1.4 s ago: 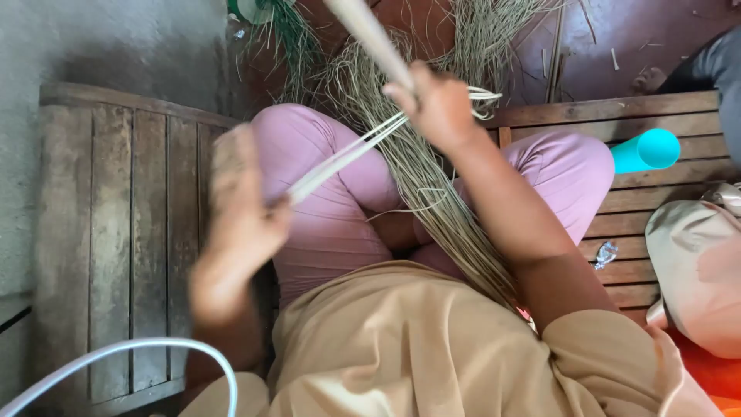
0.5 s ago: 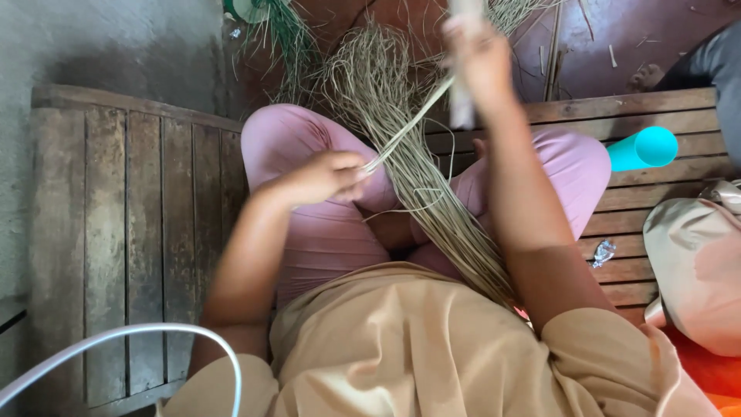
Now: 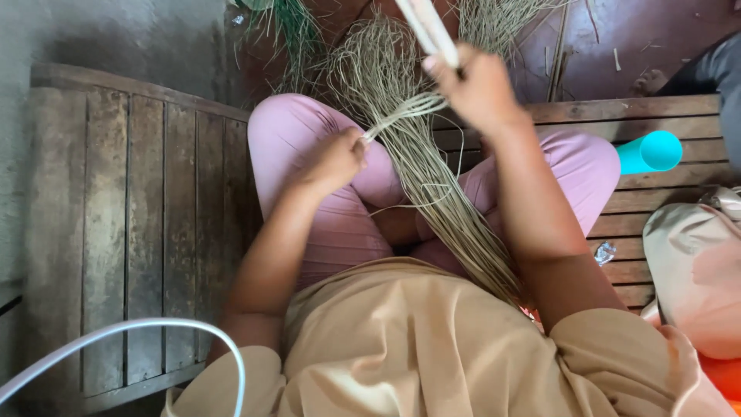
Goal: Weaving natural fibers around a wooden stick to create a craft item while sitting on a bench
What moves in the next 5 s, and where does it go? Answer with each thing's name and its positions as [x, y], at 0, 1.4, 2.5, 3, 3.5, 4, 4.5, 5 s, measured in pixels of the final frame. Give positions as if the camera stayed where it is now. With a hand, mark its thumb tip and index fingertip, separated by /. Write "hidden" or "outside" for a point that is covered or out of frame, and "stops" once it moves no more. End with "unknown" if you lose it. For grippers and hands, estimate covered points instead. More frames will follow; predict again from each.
flat wooden stick: [446, 52] [381, 89] [393, 88] [418, 80] [396, 79] [365, 98] [394, 89] [465, 71]
small bunch of pale fiber strips: [399, 112] [398, 125] [331, 19] [387, 74] [394, 97] [386, 119] [350, 102] [339, 94]
left hand: [365, 139]/[366, 154] [386, 143]/[387, 140] [304, 70]/[319, 61] [366, 91]/[376, 103] [373, 106]/[377, 117] [356, 79]/[355, 82] [287, 31]/[285, 62] [142, 37]/[153, 65]
right hand: [427, 62]/[433, 60] [376, 108]/[386, 98] [405, 107]/[400, 105] [424, 73]/[382, 69] [379, 111]/[388, 98] [370, 112]/[371, 136] [409, 116]/[406, 145] [484, 91]/[453, 129]

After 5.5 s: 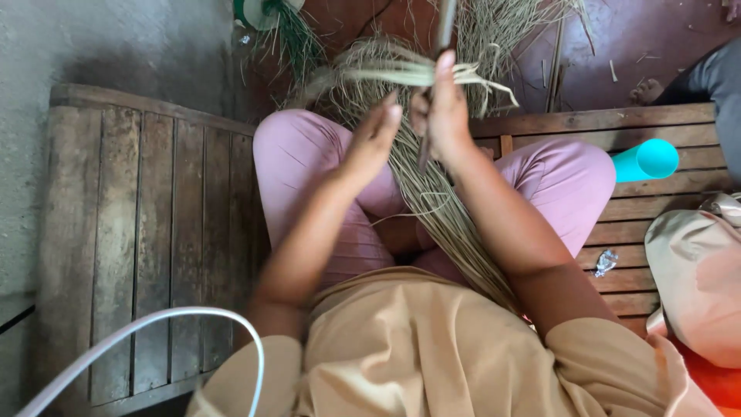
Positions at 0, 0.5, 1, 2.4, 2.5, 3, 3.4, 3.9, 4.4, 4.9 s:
flat wooden stick: [438, 70] [422, 76] [388, 97] [432, 78] [426, 80] [402, 81] [395, 92] [385, 102] [431, 85] [597, 37]
small bunch of pale fiber strips: [399, 74] [394, 83] [401, 109] [417, 95] [410, 89] [396, 97] [390, 102] [397, 108] [397, 101] [390, 67]
left hand: [396, 105]/[402, 87] [408, 77]/[423, 73] [377, 59]/[387, 68] [408, 93]/[428, 103] [401, 84]/[405, 70] [383, 89]/[396, 85] [383, 94]/[390, 100] [372, 96]/[375, 82] [325, 71]/[331, 75] [300, 66]/[310, 66]
right hand: [451, 57]/[426, 103] [421, 81]/[406, 73] [392, 112]/[397, 118] [435, 81]/[416, 108] [434, 77]/[413, 101] [393, 104]/[395, 106] [392, 106]/[397, 107] [388, 119]/[390, 120] [437, 104]/[425, 120] [603, 19]/[596, 44]

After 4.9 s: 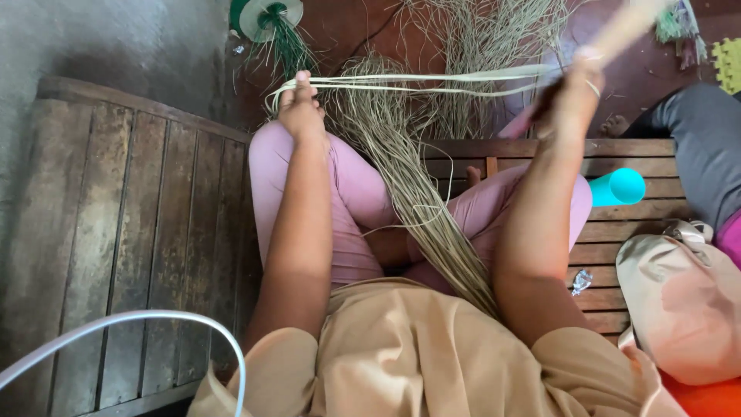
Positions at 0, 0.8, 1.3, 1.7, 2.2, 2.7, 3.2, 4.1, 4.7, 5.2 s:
flat wooden stick: [579, 67] [415, 94] [456, 79] [482, 79] [481, 87] [442, 100] [439, 120] [454, 96] [416, 125] [453, 86]
small bunch of pale fiber strips: [388, 81] [374, 113] [394, 120] [357, 131] [372, 115] [419, 123] [431, 145] [409, 169] [415, 159] [394, 202]
left hand: [300, 74]/[309, 74] [396, 111]/[397, 113] [404, 121]/[409, 117] [346, 129]/[354, 117] [393, 123]/[393, 113] [411, 159]/[402, 174] [434, 155]/[427, 155] [380, 201]/[374, 190] [415, 167]/[411, 173] [370, 235]/[385, 240]
right hand: [584, 51]/[577, 73] [409, 103]/[408, 101] [445, 80]/[453, 89] [471, 78]/[475, 87] [473, 81]/[477, 72] [428, 104]/[444, 109] [428, 127]/[441, 127] [442, 97]/[458, 109] [405, 131]/[416, 123] [443, 84]/[458, 88]

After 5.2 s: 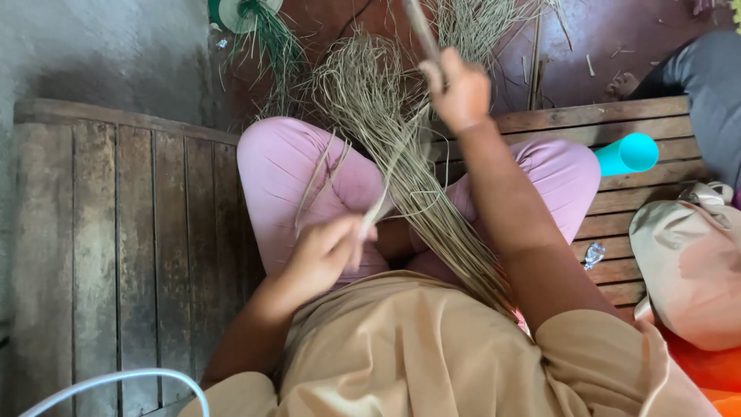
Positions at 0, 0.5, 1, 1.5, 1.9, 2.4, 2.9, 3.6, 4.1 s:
flat wooden stick: [435, 64] [376, 146] [373, 134] [427, 70] [459, 54] [377, 116] [376, 109] [438, 78] [536, 67]
small bunch of pale fiber strips: [382, 195] [372, 176] [370, 153] [379, 165] [335, 148] [367, 127] [373, 118] [375, 105] [299, 90]
left hand: [358, 233]/[373, 237] [376, 167]/[374, 169] [379, 166]/[381, 168] [359, 197]/[369, 201] [320, 186]/[334, 183] [360, 134]/[364, 140] [367, 123]/[372, 124] [343, 121]/[354, 127] [300, 102]/[316, 107]
right hand: [425, 63]/[442, 66] [369, 164]/[382, 154] [365, 141]/[374, 130] [417, 71]/[435, 77] [465, 45]/[460, 44] [386, 124]/[380, 127] [376, 102]/[374, 125] [446, 62]/[427, 87] [618, 18]/[554, 45]

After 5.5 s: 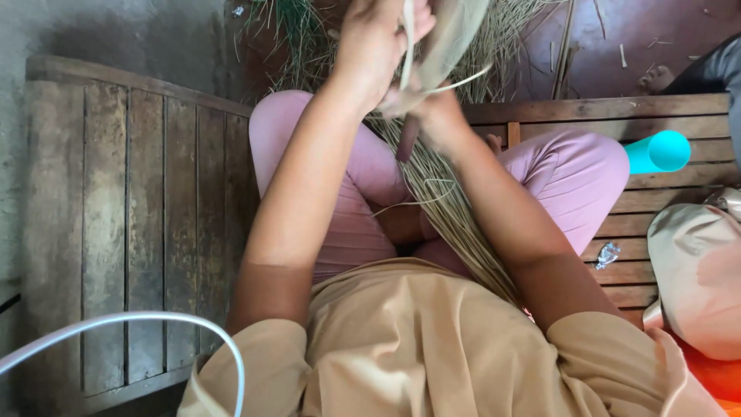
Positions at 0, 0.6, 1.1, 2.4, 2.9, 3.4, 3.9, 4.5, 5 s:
flat wooden stick: [426, 75] [500, 58] [424, 79] [455, 78] [418, 83] [486, 45] [415, 88] [462, 53] [418, 72]
small bunch of pale fiber strips: [408, 58] [395, 63] [384, 61] outside [396, 93] [406, 62] [423, 42] [410, 58] [418, 57]
left hand: outside [383, 29]/[387, 38] outside [341, 19]/[355, 31] [380, 89]/[398, 86] [353, 87]/[358, 90] [394, 56]/[393, 47] [343, 66]/[337, 33] [357, 49]/[342, 29]
right hand: [382, 101]/[385, 78] [539, 13]/[497, 32] [390, 114]/[420, 103] [463, 37]/[439, 72] [408, 109]/[397, 82] [465, 70]/[483, 16] [401, 100]/[403, 81] [469, 30]/[456, 50] [406, 68]/[402, 75]

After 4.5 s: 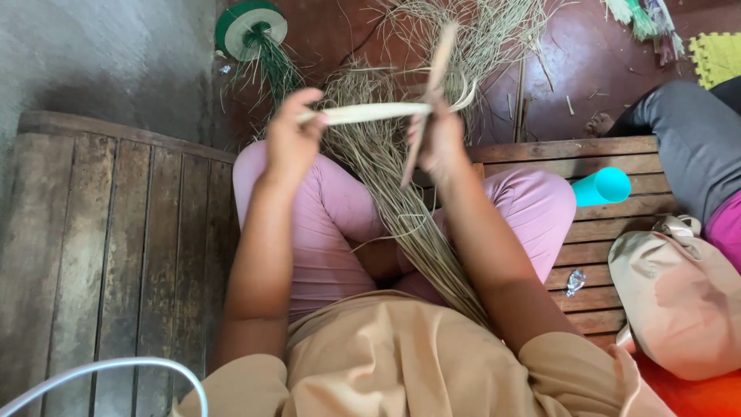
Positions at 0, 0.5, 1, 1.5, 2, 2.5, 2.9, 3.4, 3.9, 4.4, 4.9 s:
flat wooden stick: [427, 107] [391, 122] [387, 122] [388, 125] [501, 92] [409, 126] [390, 137] [379, 141] [382, 122] [370, 132] [402, 107]
small bunch of pale fiber strips: [382, 111] [389, 111] [417, 128] [414, 137] [409, 111] [356, 58] [359, 130] [375, 175] [373, 175] [365, 174] [377, 165]
left hand: [324, 119]/[318, 92] [336, 105]/[322, 88] [364, 116]/[376, 121] [365, 107]/[372, 121] [298, 102]/[314, 115] [267, 99]/[280, 90] [345, 127]/[342, 122] [365, 181]/[362, 167] [353, 222]/[350, 221] [346, 193]/[347, 191] [335, 233]/[338, 233]
right hand: [432, 89]/[422, 104] [379, 120]/[376, 126] [377, 114]/[375, 139] [388, 117]/[382, 151] [523, 73]/[495, 114] [412, 105]/[405, 114] [373, 149]/[373, 139] [369, 155]/[380, 136] [367, 131]/[388, 116] [357, 143]/[366, 136] [381, 105]/[407, 101]

